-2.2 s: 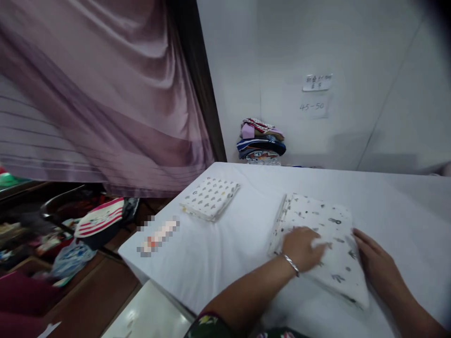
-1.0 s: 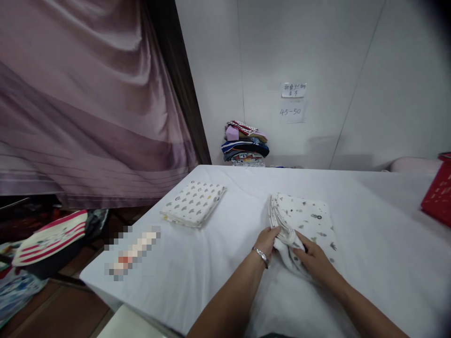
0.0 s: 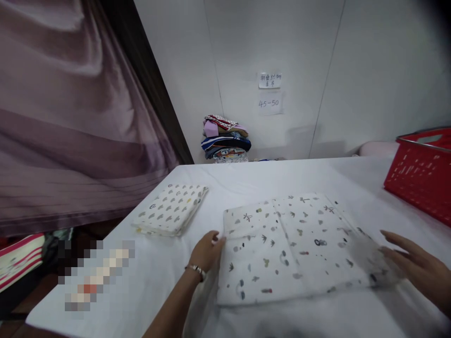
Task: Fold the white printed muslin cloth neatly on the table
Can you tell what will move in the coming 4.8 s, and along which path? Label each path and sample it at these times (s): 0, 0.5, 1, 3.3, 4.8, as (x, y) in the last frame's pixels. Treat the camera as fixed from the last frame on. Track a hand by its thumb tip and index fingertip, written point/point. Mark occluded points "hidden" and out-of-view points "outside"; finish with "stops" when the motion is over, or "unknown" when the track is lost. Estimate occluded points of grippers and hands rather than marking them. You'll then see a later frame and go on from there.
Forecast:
red plastic basket: (424, 176) (424, 176) (424, 176) outside outside
left hand: (224, 239)/(221, 236) (239, 212)/(239, 209) (238, 221)/(242, 221) (238, 239)/(231, 248) (233, 198)/(231, 202)

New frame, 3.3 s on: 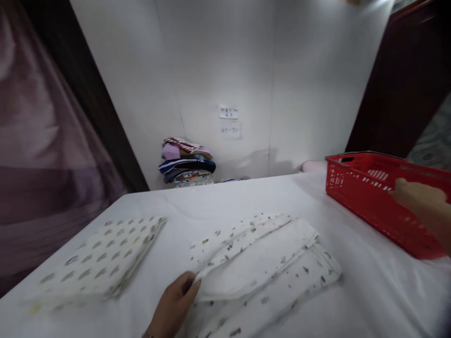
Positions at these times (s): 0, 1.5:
red plastic basket: (388, 199) (340, 189)
left hand: (201, 280)/(192, 295) (194, 229)/(192, 235)
right hand: (387, 189)/(390, 186) (297, 290)/(283, 271)

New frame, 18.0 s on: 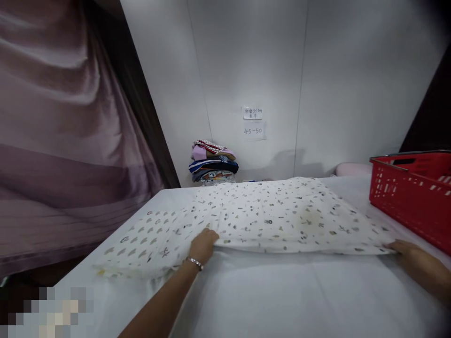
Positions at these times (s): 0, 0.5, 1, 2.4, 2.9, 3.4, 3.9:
white printed muslin cloth: (271, 218) (270, 264) (269, 250) (252, 256) (244, 254) (241, 254) (243, 251)
left hand: (209, 244)/(218, 244) (170, 307)/(192, 286) (270, 281)/(276, 280) (250, 242)/(250, 243) (236, 232)/(239, 230) (226, 228)/(228, 237) (239, 227)/(242, 229)

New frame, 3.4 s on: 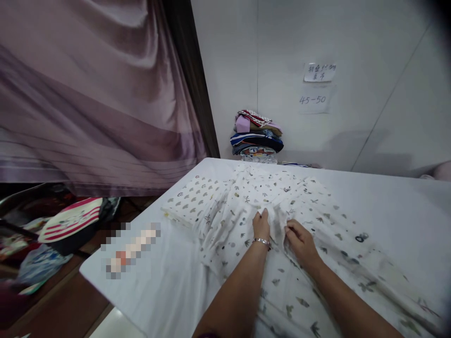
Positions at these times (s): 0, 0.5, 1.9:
white printed muslin cloth: (282, 239) (287, 240) (292, 241)
left hand: (267, 209)/(267, 217) (284, 214)/(287, 216) (291, 220)/(298, 221)

